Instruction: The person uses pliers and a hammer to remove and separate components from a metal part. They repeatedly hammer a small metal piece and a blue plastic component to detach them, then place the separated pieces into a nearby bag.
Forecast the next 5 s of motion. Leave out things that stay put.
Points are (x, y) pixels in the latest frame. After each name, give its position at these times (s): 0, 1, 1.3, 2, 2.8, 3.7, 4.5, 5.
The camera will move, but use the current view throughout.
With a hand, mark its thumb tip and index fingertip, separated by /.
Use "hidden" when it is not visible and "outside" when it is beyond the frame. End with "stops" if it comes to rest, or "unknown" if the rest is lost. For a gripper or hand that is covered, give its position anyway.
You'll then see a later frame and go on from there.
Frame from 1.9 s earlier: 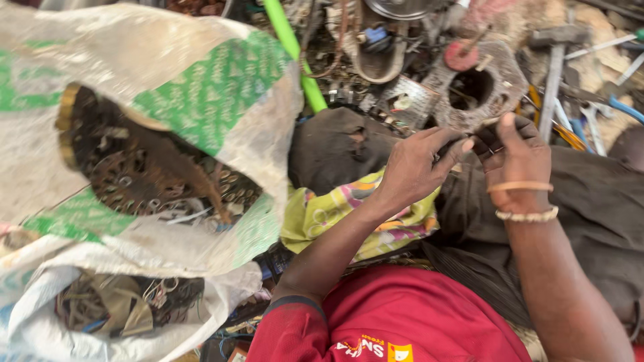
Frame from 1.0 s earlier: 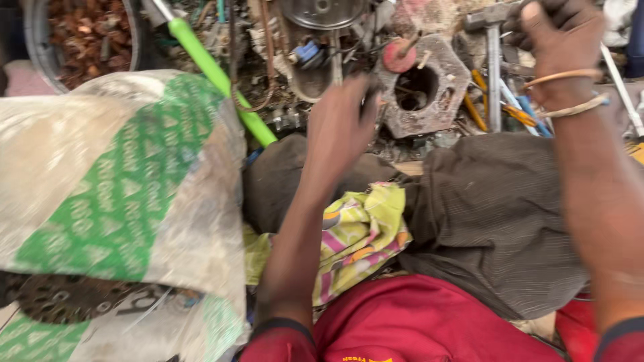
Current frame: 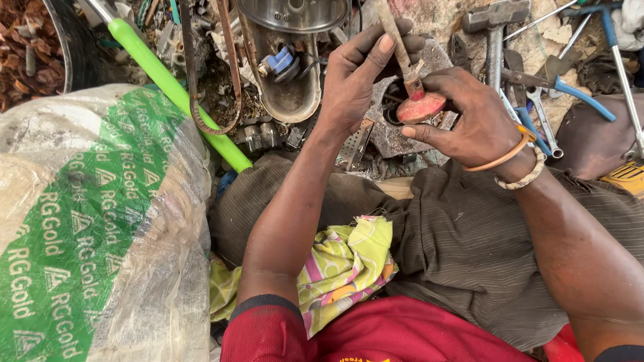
red round metal cap with stem: (421, 107) (473, 159) (457, 167) (457, 179) (428, 107) (381, 103) (380, 102) (373, 84)
short tan metal tube: (392, 35) (419, 148) (425, 172) (419, 172) (423, 60) (427, 97) hidden hidden
steel hammer: (495, 42) (495, 42) (495, 42) (495, 42) (495, 42) (500, 53) (432, 102) (493, 49)
left hand: (387, 44)/(405, 23) (371, 47)/(366, 45) (358, 52)/(353, 53) (353, 52)/(350, 63) (449, 114)/(426, 99) (381, 120)/(381, 69) (381, 126)/(376, 86) (390, 93)/(377, 65)
right hand: (405, 139)/(422, 84) (462, 186)/(465, 132) (454, 192)/(452, 140) (446, 205)/(453, 156) (412, 149)/(441, 105) (489, 81)/(517, 56) (446, 135)/(456, 116) (487, 69)/(498, 77)

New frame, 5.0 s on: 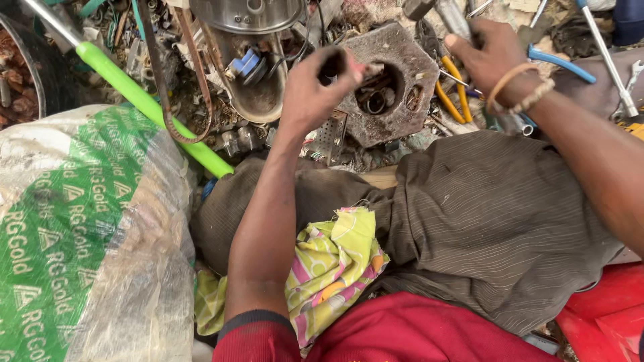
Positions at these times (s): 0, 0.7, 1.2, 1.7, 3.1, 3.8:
red round metal cap with stem: (339, 68) (318, 45) (338, 57) (364, 92) (371, 95) (348, 56)
short tan metal tube: hidden hidden (392, 97) (395, 93) (400, 83) hidden
steel hammer: (452, 18) (426, 37) stops
left hand: (356, 74)/(340, 49) (297, 34)/(321, 38) (354, 59)/(365, 56) (390, 111)/(396, 85) (397, 113)/(401, 87) (330, 29)/(364, 34)
right hand: (450, 39)/(463, 47) (371, 100)/(373, 95) (403, 104)/(404, 84) (405, 100)/(402, 78) (404, 83)/(409, 64) (387, 87)/(381, 100)

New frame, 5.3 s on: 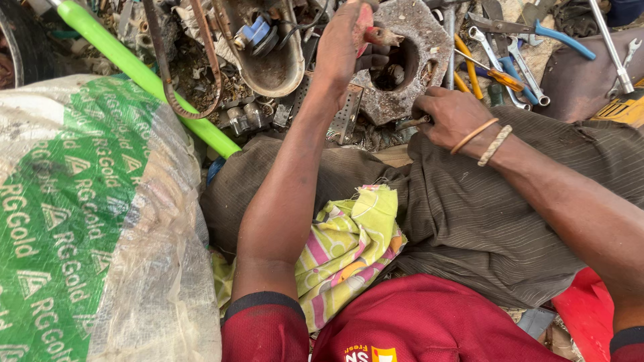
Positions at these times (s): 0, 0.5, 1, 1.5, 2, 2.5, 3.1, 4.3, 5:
red round metal cap with stem: (365, 28) hidden hidden hidden hidden hidden (407, 15) (349, 31) (355, 39)
short tan metal tube: (413, 123) (419, 82) (441, 53) (429, 18) (225, 27) outside stops
yellow-handled pliers: (464, 60) (464, 60) (464, 60) (464, 60) (464, 60) (464, 60) (464, 60) (464, 60) (469, 43)
orange-handled screwdriver: (500, 76) (500, 76) (500, 76) (500, 76) (500, 76) (500, 76) (500, 76) (500, 76) (531, 42)
left hand: (349, 3)/(376, 7) (363, 41)/(351, 20) (400, 64)/(404, 37) (392, 50)/(385, 26) (347, 36)/(350, 37) (339, 40)/(329, 32) (403, 35)/(393, 30) (348, 2)/outside outside/(364, 7)
right hand: (422, 126)/(424, 109) (441, 80)/(440, 65) (470, 40)/(453, 42) (464, 8)/(463, 8) outside (522, 13)/(527, 2) (437, 60)/(445, 18) (514, 10)/(526, 4) (466, 80)/(477, 75)

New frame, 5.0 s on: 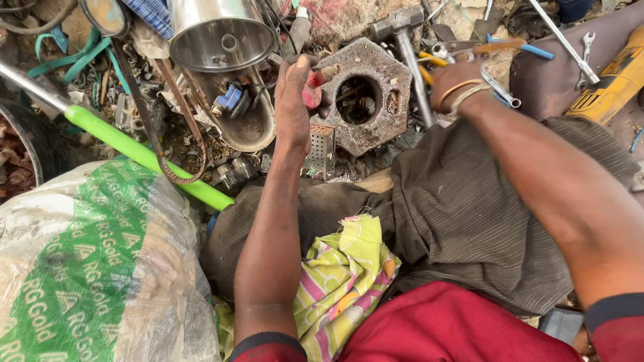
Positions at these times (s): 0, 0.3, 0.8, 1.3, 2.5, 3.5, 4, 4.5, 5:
red round metal cap with stem: (312, 93) (311, 88) (303, 87) (301, 87) (307, 77) (317, 84) (318, 101) (310, 83) hidden
yellow-handled pliers: (428, 64) (482, 61) (546, 22) (452, 18) (371, 86) (371, 90) (375, 97) (445, 43) (437, 82)
orange-handled screwdriver: (493, 46) (438, 44) (331, 39) stops
left hand: (300, 62)/(315, 63) (295, 61)/(311, 59) (293, 65)/(292, 56) (287, 66)/(292, 61) (332, 77)/(291, 53) (339, 77)/(307, 67) (317, 75)/(316, 79) (294, 57)/(307, 65) (359, 87)/(321, 41)
right hand: (440, 92)/(450, 86) (480, 56)/(516, 55) (546, 37)/(508, 29) (447, 88)/(421, 8) (374, 104)/(377, 81) (370, 126)/(372, 109) (382, 116)/(381, 89) (436, 63)/(444, 44) (388, 64)/(367, 60)

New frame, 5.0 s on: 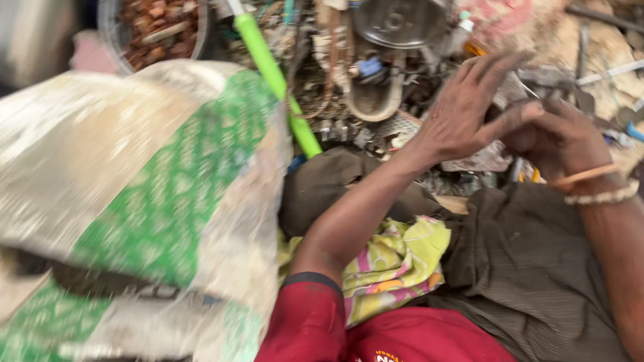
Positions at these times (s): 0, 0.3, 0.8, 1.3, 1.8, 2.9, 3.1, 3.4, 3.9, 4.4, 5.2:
steel hammer: (548, 78) (548, 78) (548, 78) (548, 78) (548, 78) (548, 78) (548, 78) (548, 78) (551, 122) (575, 112) (499, 118)
yellow-handled pliers: (561, 150) (545, 167) stops
blue plastic component with round metal disc: (371, 70) (371, 70) (371, 70) (371, 70) (371, 70) (369, 48) (396, 57) (442, 75) (457, 115) (455, 121) (449, 115)
perforated metal box: (404, 131) (404, 131) (404, 131) (404, 131) (404, 131) (404, 131) (419, 137) (542, 107) hidden hidden hidden
left hand: (515, 105)/(504, 56) (448, 88)/(436, 59) (430, 297)/(434, 270) (405, 361)/(407, 321) (445, 264)/(432, 230) (376, 48)/(358, 41) (398, 57)/(384, 47) (446, 74)/(423, 58) (459, 139)/(452, 97) (439, 135)/(463, 97) (446, 137)/(459, 92)
right hand: (553, 98)/(524, 92) (372, 291)/(368, 276) outside outside outside (427, 162)/(454, 122) (423, 144)/(442, 124) (572, 127)/(599, 115) (537, 153)/(554, 140) (557, 129)/(574, 116) (492, 153)/(509, 153)

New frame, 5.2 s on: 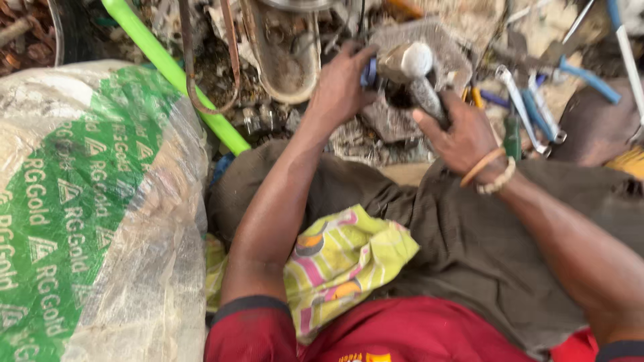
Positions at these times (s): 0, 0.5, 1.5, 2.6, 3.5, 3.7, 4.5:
steel hammer: (416, 75) (463, 66) (491, 105) (505, 101) (496, 87) (604, 63) (532, 57)
blue plastic component with round metal disc: (371, 72) (376, 81) (448, 98) (461, 86) (450, 83) (453, 87) (466, 86)
left hand: (374, 98)/(377, 43) (372, 100)/(373, 48) (436, 131)/(453, 74) (444, 120)/(443, 63) (434, 121)/(432, 63) (434, 124)/(428, 65) (454, 109)/(445, 84)
right hand: (418, 114)/(438, 108) (453, 107)/(476, 87) (492, 139)/(516, 134) (508, 128)/(523, 120) (501, 120)/(517, 114) (543, 107)/(555, 105) (491, 74)/(480, 73)

